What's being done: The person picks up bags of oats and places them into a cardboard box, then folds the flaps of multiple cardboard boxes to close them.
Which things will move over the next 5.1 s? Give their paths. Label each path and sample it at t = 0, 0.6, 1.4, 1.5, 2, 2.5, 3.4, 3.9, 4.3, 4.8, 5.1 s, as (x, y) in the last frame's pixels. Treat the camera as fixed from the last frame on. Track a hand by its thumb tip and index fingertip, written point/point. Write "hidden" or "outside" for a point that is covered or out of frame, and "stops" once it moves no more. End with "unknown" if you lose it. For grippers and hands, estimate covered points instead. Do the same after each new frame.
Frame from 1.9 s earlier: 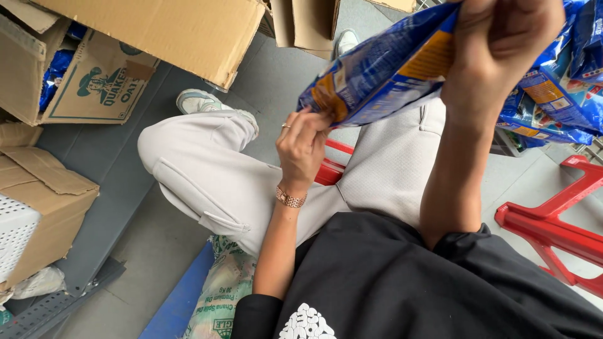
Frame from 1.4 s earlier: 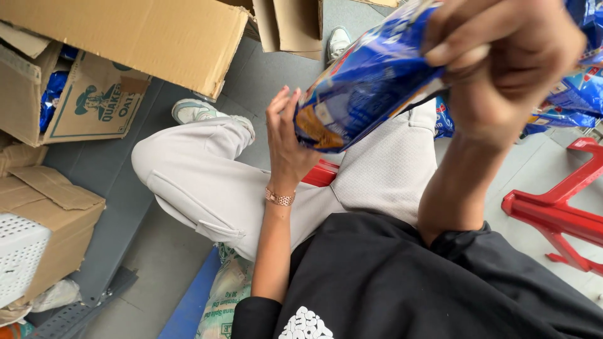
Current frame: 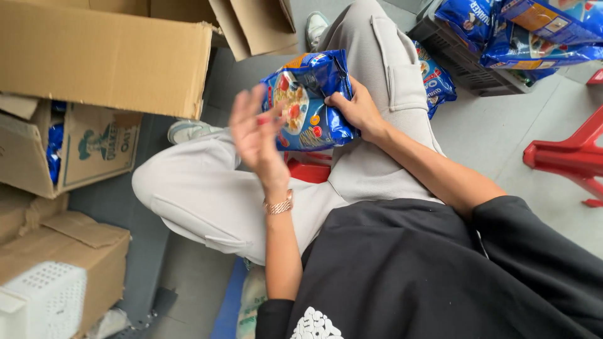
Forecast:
blue Quaker oats bag: (309, 102) (387, 45) (402, 136) (403, 115) (414, 102) (410, 144) stops
large open cardboard box: (122, 38) (122, 38) (122, 38) (122, 38) (122, 38) (122, 38) (122, 38) (122, 38) (80, 27) (116, 9) outside
long folded cardboard divider: (264, 24) (264, 24) (264, 24) (264, 24) (264, 24) (264, 24) outside outside outside outside outside
creased slotted cardboard divider: (231, 33) (231, 33) (231, 33) (231, 33) (231, 33) (231, 33) (231, 33) outside outside outside outside
left hand: (266, 119)/(243, 95) (235, 136)/(210, 125) (290, 126)/(282, 110) (300, 123)/(293, 106) (301, 125)/(300, 106) (296, 122)/(296, 104) (229, 88)/(222, 69) (239, 85)/(232, 68) (230, 73)/(218, 56) (213, 83)/(202, 69) (187, 68)/(154, 63)
right hand: (329, 100)/(328, 85) (486, 72)/(457, 64) (438, 135)/(444, 130) (440, 122)/(441, 117) (430, 110)/(422, 105) (402, 78)/(393, 78) (212, 30)/outside (218, 14)/outside (238, 10)/outside outside outside

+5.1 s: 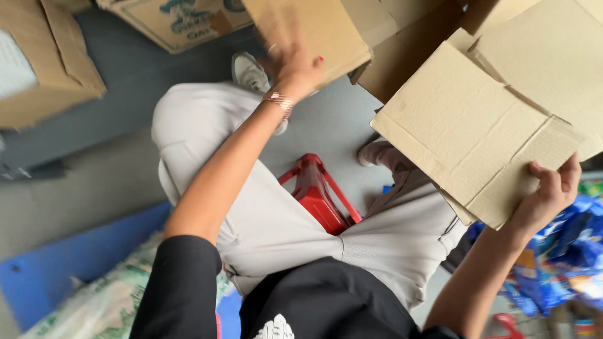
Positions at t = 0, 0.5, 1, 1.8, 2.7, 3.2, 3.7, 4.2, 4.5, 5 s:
large open cardboard box: (400, 33) (368, 31) (351, 20) hidden (309, 50) (309, 50) (309, 50) (309, 50) (324, 47) (325, 40)
long folded cardboard divider: (504, 118) (529, 156) (538, 166) (544, 184) (175, 215) (76, 163) (80, 110) (84, 33) stops
creased slotted cardboard divider: (551, 61) outside outside outside (182, 158) (134, 138) (122, 97) (105, 42) stops
left hand: (316, 64)/(296, 35) (285, 50)/(270, 30) outside unknown
right hand: (539, 168)/(561, 139) (494, 194)/(535, 195) (497, 199)/(532, 200) (550, 249)/(583, 242) (311, 234)/(325, 201) (296, 226)/(294, 215) (319, 185)/(322, 179) (301, 136)/(329, 129) (318, 109)/(327, 111) (342, 105)/(337, 111)

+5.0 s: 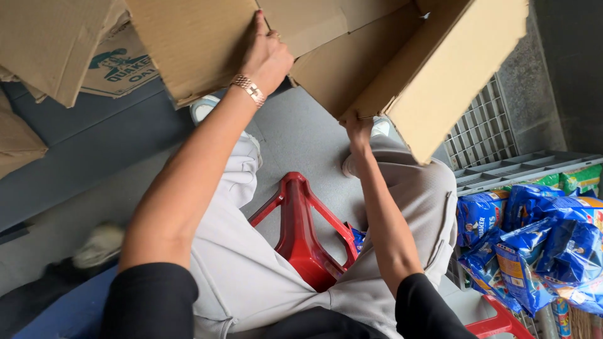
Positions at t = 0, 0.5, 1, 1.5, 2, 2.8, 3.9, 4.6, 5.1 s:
large open cardboard box: (349, 42) (348, 44) (339, 39) (339, 33) (342, 26) (326, 22) outside outside outside
left hand: (275, 59)/(270, 61) (288, 62)/(284, 64) (291, 76)/(288, 79) (297, 75)/(293, 77) (294, 81)/(304, 36) (277, 35)/(273, 8) (320, 25)/(325, 20) (319, 71)/(323, 42) (315, 74)/(321, 47)
right hand: (349, 108)/(343, 114) (342, 110)/(344, 113) (326, 90)/(334, 88) (311, 103)/(324, 87) (351, 95)/(358, 59) (316, 69)/(319, 46) (360, 83)/(362, 52) (367, 80)/(368, 49) (367, 83)/(368, 53)

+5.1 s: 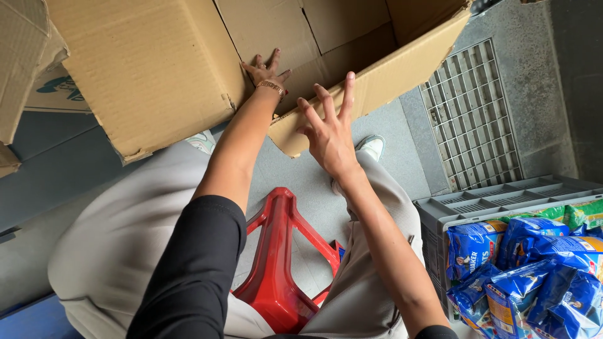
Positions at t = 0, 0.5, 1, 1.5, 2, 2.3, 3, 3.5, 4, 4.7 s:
large open cardboard box: (297, 52) (119, 212) outside stops
long folded cardboard divider: (21, 57) (21, 57) (29, 24) outside (234, 129) (260, 116) (372, 97) (368, 94) (267, 131) (262, 118)
creased slotted cardboard divider: (49, 52) (49, 52) (46, 29) outside (67, 131) (83, 125) (106, 147) (150, 124) (208, 195) (243, 192)
left hand: (280, 101)/(289, 72) (279, 40)/(283, 24) (24, 94)/outside outside (96, 240)/(82, 233) (72, 244)/(62, 231) (83, 239)/(86, 224) (155, 211)/(165, 188) (179, 197)/(186, 202) (211, 200)/(213, 199)
right hand: (304, 128)/(299, 100) (304, 134)/(305, 97) (313, 207)/(316, 182) (301, 198)/(306, 179) (229, 164)/(229, 153) (245, 170)/(250, 153) (407, 166)/(400, 152) (430, 184)/(394, 163) (405, 200)/(396, 185) (317, 202)/(294, 182)

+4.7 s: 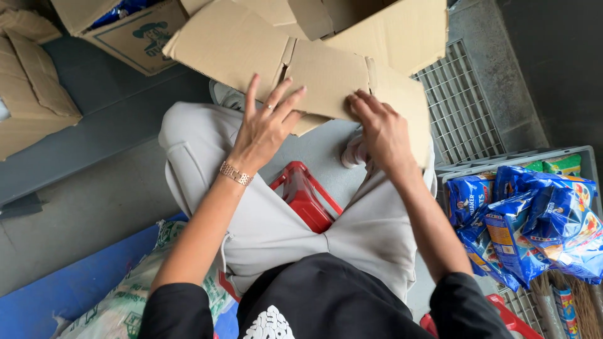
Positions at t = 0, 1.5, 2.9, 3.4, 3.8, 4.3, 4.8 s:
creased slotted cardboard divider: (306, 122) (283, 30) (289, 42) (293, 32) (286, 8) outside outside
left hand: (292, 116)/(293, 117) (259, 111)/(292, 84) (267, 125)/(297, 98) (256, 124)/(287, 78) (256, 89)/(250, 40) outside outside

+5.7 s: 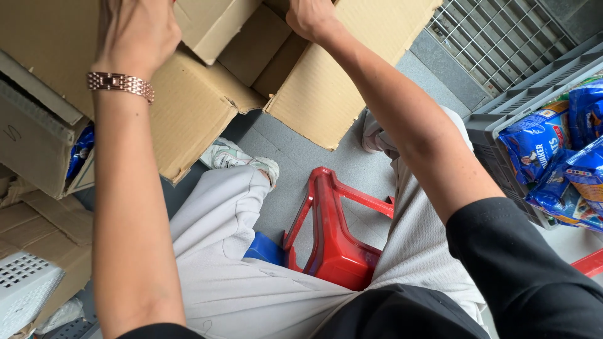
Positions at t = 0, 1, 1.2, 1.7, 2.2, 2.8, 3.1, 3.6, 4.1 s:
creased slotted cardboard divider: (207, 24) (228, 28) (239, 30) (229, 21) (236, 27) (221, 19) (177, 0) (213, 10) (160, 6)
left hand: (158, 0)/(155, 4) (185, 31)/outside (200, 47)/outside (180, 42)/outside (193, 51)/outside (183, 28)/outside (113, 10)/outside (171, 31)/(150, 14) (237, 28)/(210, 33)
right hand: (301, 8)/(298, 13) (300, 11)/(294, 2) (299, 11)/outside (299, 13)/outside (293, 13)/(290, 5) (292, 14)/outside (294, 6)/outside unknown

